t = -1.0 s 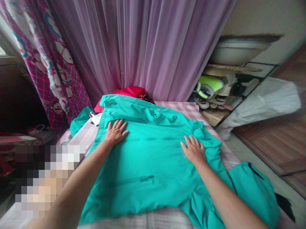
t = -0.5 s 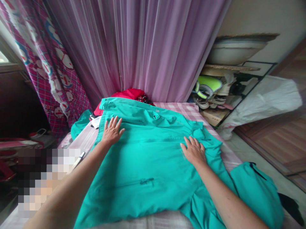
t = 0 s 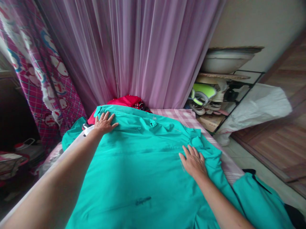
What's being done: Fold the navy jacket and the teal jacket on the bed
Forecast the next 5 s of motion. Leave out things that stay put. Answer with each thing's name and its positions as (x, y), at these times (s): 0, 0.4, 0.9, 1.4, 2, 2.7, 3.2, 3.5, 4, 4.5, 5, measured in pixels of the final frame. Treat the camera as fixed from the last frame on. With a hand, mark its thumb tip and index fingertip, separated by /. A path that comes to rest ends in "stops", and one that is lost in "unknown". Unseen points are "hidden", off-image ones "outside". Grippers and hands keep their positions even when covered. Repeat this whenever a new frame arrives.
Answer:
teal jacket: (151, 162) (151, 162) (151, 162) (151, 162) (152, 167) (153, 170) stops
left hand: (118, 123)/(114, 114) (119, 123)/(112, 111) (132, 165)/(132, 152) (129, 171)/(128, 157) (129, 170)/(127, 158) (159, 218)/(154, 188) (151, 217)/(147, 185) (119, 201)/(118, 180) (92, 189)/(92, 176) (84, 188)/(82, 177) (84, 187)/(83, 176)
right hand: (181, 154)/(183, 147) (181, 154)/(183, 147) (181, 154)/(183, 146) (161, 164)/(162, 153) (192, 168)/(193, 156) (171, 185)/(171, 169) (161, 198)/(159, 179) stops

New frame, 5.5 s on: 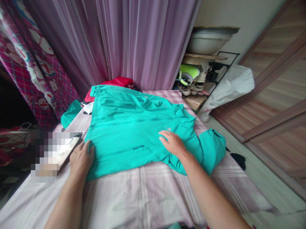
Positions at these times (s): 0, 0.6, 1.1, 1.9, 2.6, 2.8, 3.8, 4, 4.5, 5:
left hand: (93, 146)/(90, 141) (93, 145)/(90, 141) (92, 146)/(93, 141) (92, 146)/(89, 141) (92, 146)/(89, 141) (92, 146)/(89, 142) (93, 147)/(90, 142) (93, 147)/(90, 142) (124, 139)/(121, 131) (109, 133)/(104, 126)
right hand: (161, 138)/(158, 133) (193, 135)/(196, 134) (199, 136)/(197, 135) (188, 121)/(190, 121) (173, 127)/(172, 122) (172, 130)/(173, 124) (146, 134)/(147, 127) (147, 136)/(147, 131) stops

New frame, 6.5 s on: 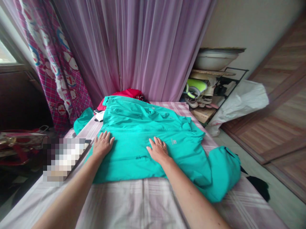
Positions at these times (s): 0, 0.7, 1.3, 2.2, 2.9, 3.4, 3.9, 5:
left hand: (113, 138)/(110, 132) (121, 146)/(118, 138) (119, 144)/(119, 140) (154, 179)/(154, 158) (148, 168)/(153, 160) (149, 169)/(153, 160) (153, 176)/(153, 159) (115, 151)/(114, 144)
right hand: (148, 146)/(149, 139) (170, 147)/(172, 141) (163, 145)/(164, 136) (161, 149)/(161, 142) (173, 185)/(168, 175) (177, 177)/(173, 180) (160, 144)/(159, 135) (155, 153)/(154, 148)

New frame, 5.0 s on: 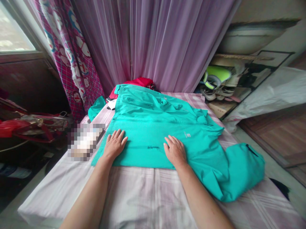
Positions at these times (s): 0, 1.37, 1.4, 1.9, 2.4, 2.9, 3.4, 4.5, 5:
left hand: (127, 138)/(125, 131) (124, 123)/(119, 119) (124, 123)/(119, 120) (125, 124)/(125, 123) (122, 123)/(118, 120) (121, 122)/(117, 119) (115, 118)/(116, 116) (135, 131)/(132, 123) (136, 125)/(133, 118)
right hand: (166, 143)/(164, 138) (166, 143)/(164, 138) (166, 143)/(164, 138) (165, 143)/(164, 138) (165, 143)/(164, 138) (165, 143)/(164, 138) (163, 144)/(163, 136) (153, 126)/(156, 121) (164, 124)/(166, 119)

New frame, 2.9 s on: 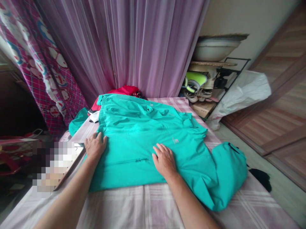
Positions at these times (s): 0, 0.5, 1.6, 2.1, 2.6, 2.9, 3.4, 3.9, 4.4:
left hand: (105, 137)/(101, 134) (98, 132)/(100, 130) (121, 144)/(118, 136) (123, 137)/(119, 130) (123, 134)/(119, 130) (123, 133)/(118, 129) (123, 133)/(119, 128) (124, 133)/(119, 128) (131, 142)/(130, 137)
right hand: (154, 153)/(153, 147) (152, 155)/(152, 146) (141, 136)/(144, 130) (152, 132)/(154, 127) (168, 124)/(171, 120) (168, 122)/(171, 119) (181, 134)/(182, 129) (183, 136)/(183, 131) (167, 146)/(167, 138)

